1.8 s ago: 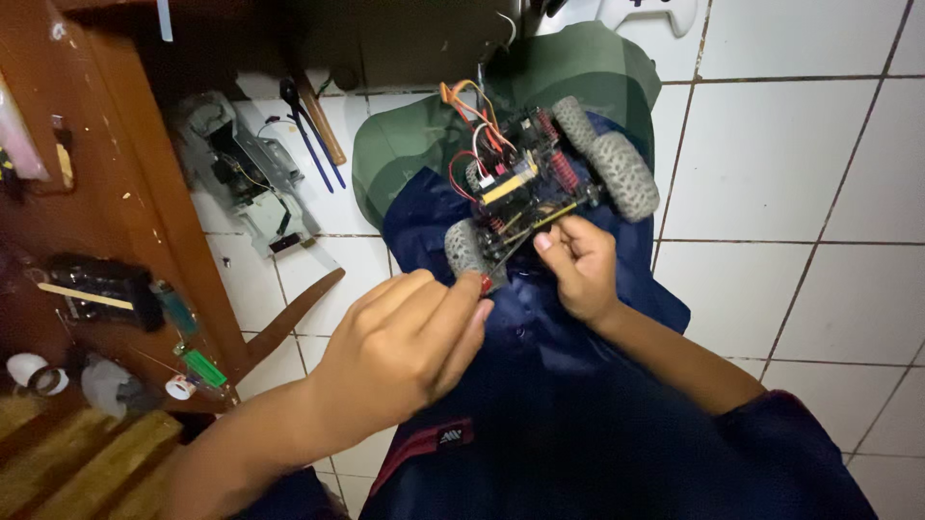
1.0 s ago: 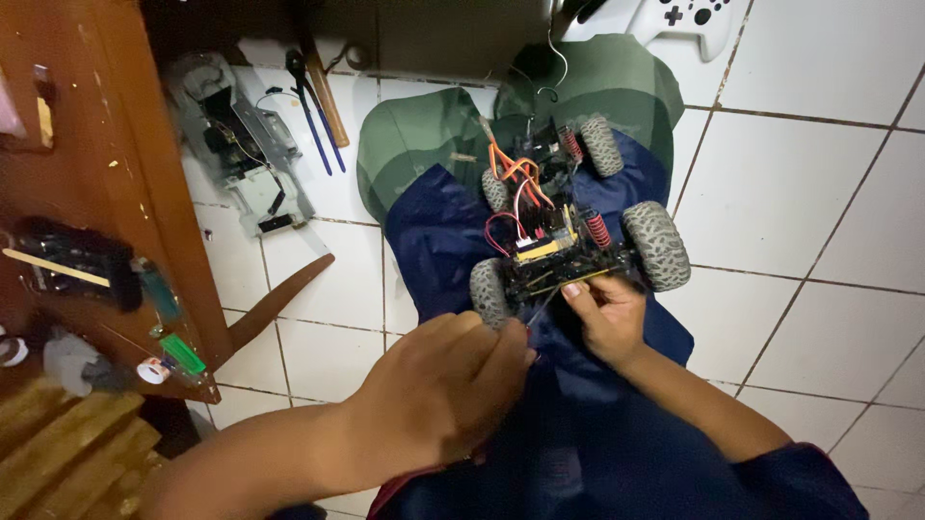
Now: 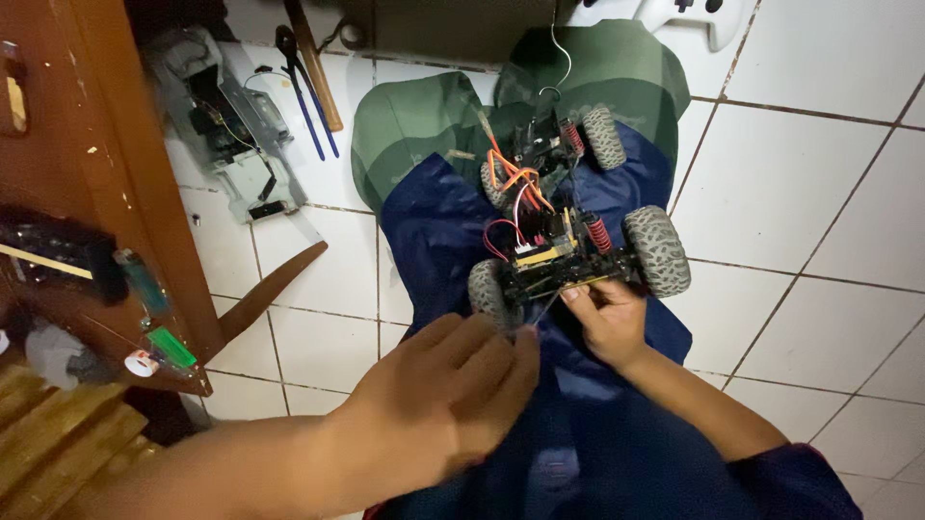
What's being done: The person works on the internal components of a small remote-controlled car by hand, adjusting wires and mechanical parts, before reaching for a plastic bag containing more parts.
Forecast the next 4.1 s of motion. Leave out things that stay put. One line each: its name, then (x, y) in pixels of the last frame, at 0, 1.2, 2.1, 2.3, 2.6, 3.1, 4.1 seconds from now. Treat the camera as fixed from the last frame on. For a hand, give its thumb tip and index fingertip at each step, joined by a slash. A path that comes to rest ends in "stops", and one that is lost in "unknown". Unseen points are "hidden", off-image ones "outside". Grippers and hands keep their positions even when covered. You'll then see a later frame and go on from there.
remote-controlled car chassis: (564, 231) (582, 201) (583, 197) (582, 197) (587, 198) (585, 191) (588, 186)
small red-handled screwdriver: (533, 325) (593, 262) hidden hidden hidden hidden hidden
left hand: (495, 420)/(534, 339) (586, 270)/(562, 255) (604, 299)/(605, 280) (570, 263)/(530, 263) (613, 302)/(599, 272) (575, 287)/(577, 276) (579, 277)/(579, 268)
right hand: (569, 291)/(566, 288) (564, 253)/(581, 274) (563, 252)/(582, 273) (563, 251)/(582, 274) (563, 253)/(585, 275) (561, 246)/(579, 268) (565, 241)/(579, 262)

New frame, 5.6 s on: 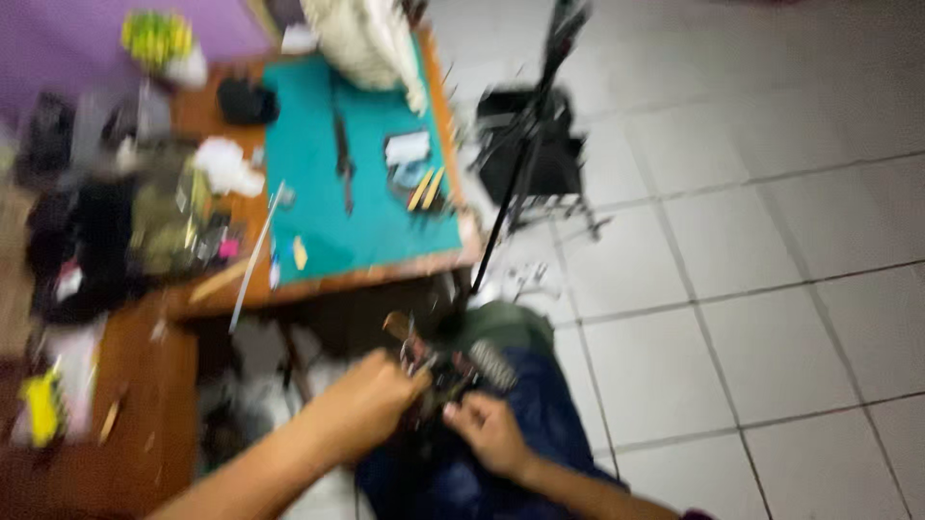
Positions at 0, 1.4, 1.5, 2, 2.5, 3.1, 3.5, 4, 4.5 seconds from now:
remote-controlled car chassis: (448, 378) (468, 405) (468, 407) (467, 405) (465, 405) (466, 400) (460, 395) stops
left hand: (402, 401)/(416, 396) (395, 419)/(379, 421) (397, 421)/(382, 420) (400, 425)/(389, 419) (391, 432)/(399, 424) (404, 410)/(415, 395) (430, 414)/(416, 397) (415, 420)/(419, 412) (412, 410)/(420, 402)
right hand: (448, 414)/(470, 433) (475, 441)/(473, 438) (476, 443)/(473, 436) (475, 444)/(473, 441) (473, 446)/(471, 437) (470, 444)/(467, 432) (466, 442)/(462, 436) stops

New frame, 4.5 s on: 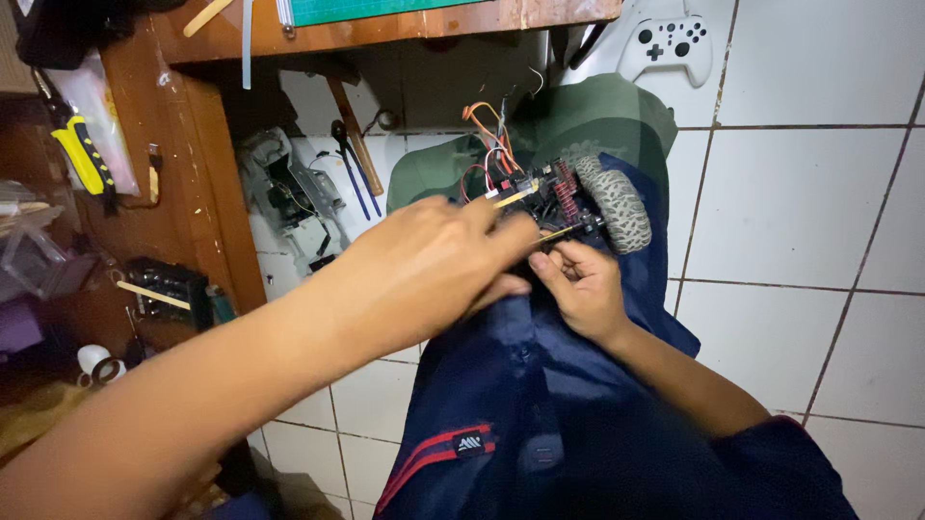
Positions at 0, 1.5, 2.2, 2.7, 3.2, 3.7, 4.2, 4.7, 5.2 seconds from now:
left hand: (493, 276)/(507, 263) (493, 271)/(453, 262) (449, 272)/(450, 263) (454, 311)/(448, 294) (464, 296)/(451, 279) (497, 275)/(480, 252) (511, 285)/(528, 255) (512, 278)/(495, 262) (507, 277)/(538, 259)
right hand: (538, 263)/(534, 258) (535, 260)/(532, 250) (543, 259)/(564, 283) (550, 256)/(562, 276) (542, 261)/(553, 279) (538, 265)/(542, 273) (541, 264)/(537, 258) (544, 265)/(546, 267) (546, 264)/(543, 257)

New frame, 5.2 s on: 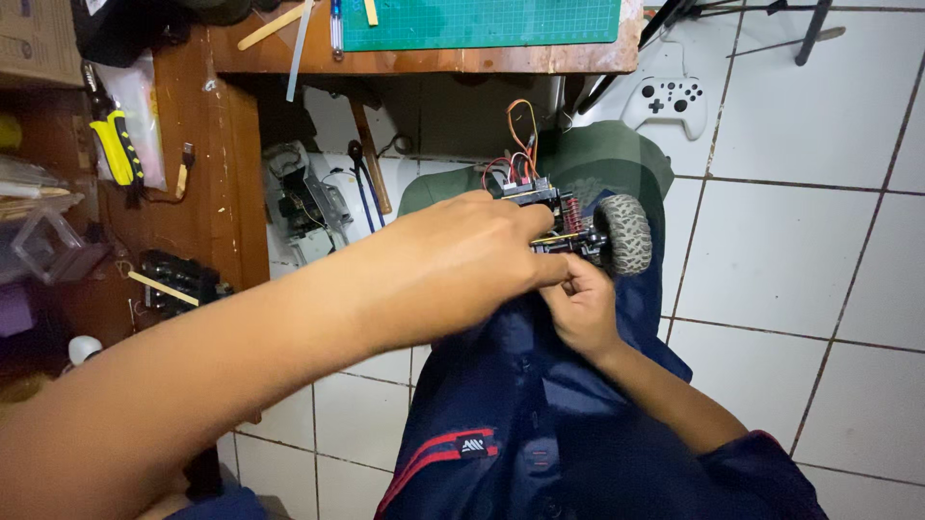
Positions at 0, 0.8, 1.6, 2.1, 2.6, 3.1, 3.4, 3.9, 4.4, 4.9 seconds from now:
left hand: (514, 279)/(544, 265) (518, 279)/(537, 263) (495, 273)/(487, 261) (494, 290)/(490, 279) (493, 285)/(487, 275) (489, 287)/(487, 279) (492, 274)/(487, 269) (493, 273)/(489, 266) (525, 280)/(541, 268) (528, 280)/(528, 262)
right hand: (539, 278)/(536, 270) (540, 274)/(538, 276) (532, 276)/(545, 294) (536, 275)/(543, 289) (538, 272)/(543, 285) (535, 273)/(545, 290) (534, 274)/(542, 290) (535, 275)/(546, 291) (539, 280)/(537, 280) (539, 274)/(541, 279)

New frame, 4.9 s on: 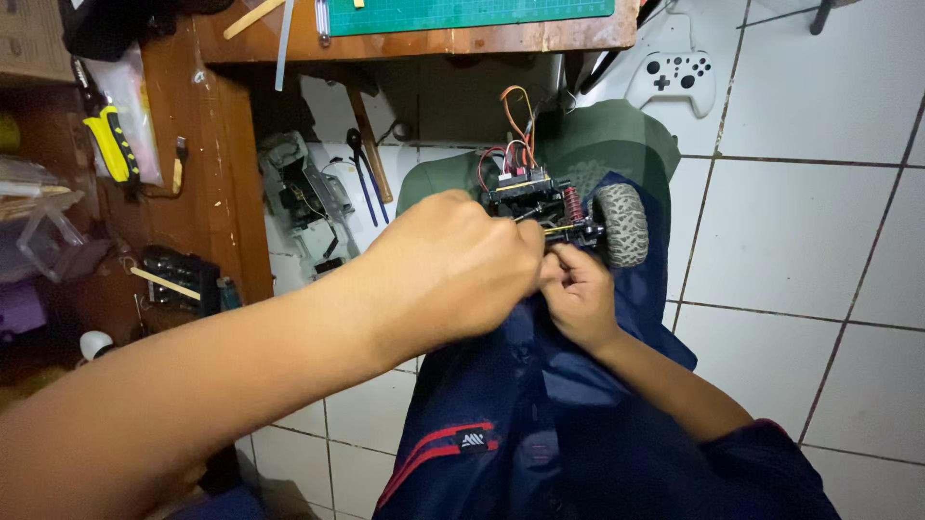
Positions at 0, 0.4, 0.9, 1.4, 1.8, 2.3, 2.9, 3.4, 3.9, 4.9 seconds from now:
remote-controlled car chassis: (542, 209) (538, 206) (540, 198) (538, 201) (538, 199) (539, 205) (546, 202) (548, 204) (524, 229) (280, 192)
small red-handled screwdriver: hidden hidden hidden hidden hidden hidden hidden (371, 60) (364, 48) outside
left hand: (516, 274)/(515, 254) (513, 274)/(525, 260) (533, 268)/(524, 242) (512, 262)/(499, 257) (533, 273)/(503, 250) (502, 268)/(515, 267) (499, 262)/(495, 254) (365, 86)/(355, 88) (390, 63)/(371, 54) (350, 220)/(345, 194)
right hand: (538, 263)/(539, 269) (535, 261)/(532, 262) (534, 260)/(536, 260) (537, 255)/(534, 256) (532, 260)/(533, 267) (530, 264)/(526, 259) (535, 258)/(530, 262) (539, 245)/(538, 260) (529, 261)/(525, 278) (276, 250)/(297, 246)

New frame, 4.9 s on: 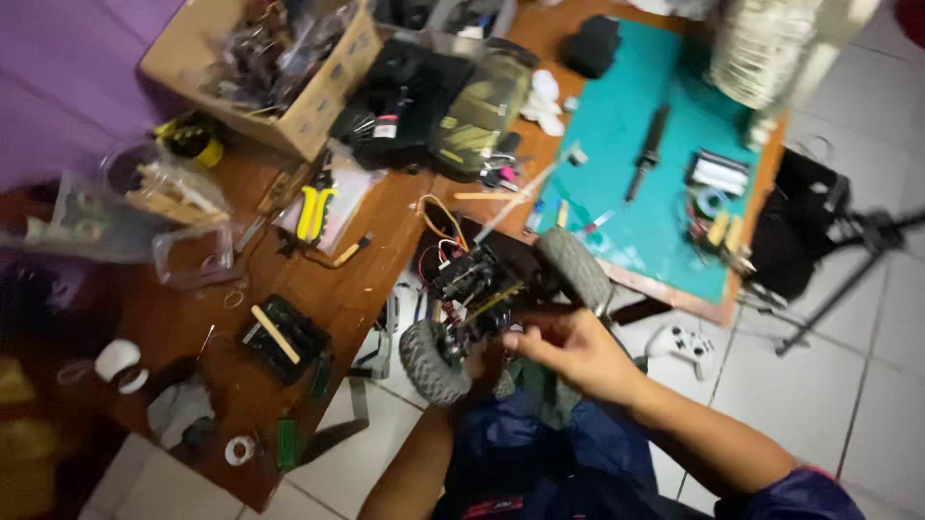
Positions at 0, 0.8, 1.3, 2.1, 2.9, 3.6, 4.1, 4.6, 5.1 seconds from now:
remote-controlled car chassis: (488, 300) (490, 159) (508, 136) (666, 104) (671, 156) (635, 187) (671, 146) (692, 118) (691, 131)
left hand: (500, 337)/(505, 319) (503, 239)/(498, 227) (531, 214)/(520, 203) (646, 191)/(639, 162) (632, 211)/(625, 174) (604, 210)/(589, 174) (620, 213)/(594, 149) (629, 171)/(622, 85) (628, 120)/(601, 136)
right hand: (515, 338)/(519, 341) (536, 156)/(527, 179) (557, 139)/(545, 154) (684, 134)/(673, 165) (667, 185)/(674, 204) (783, 152)/(740, 148) (767, 176)/(762, 115) (774, 197)/(782, 123) (766, 220)/(788, 135)

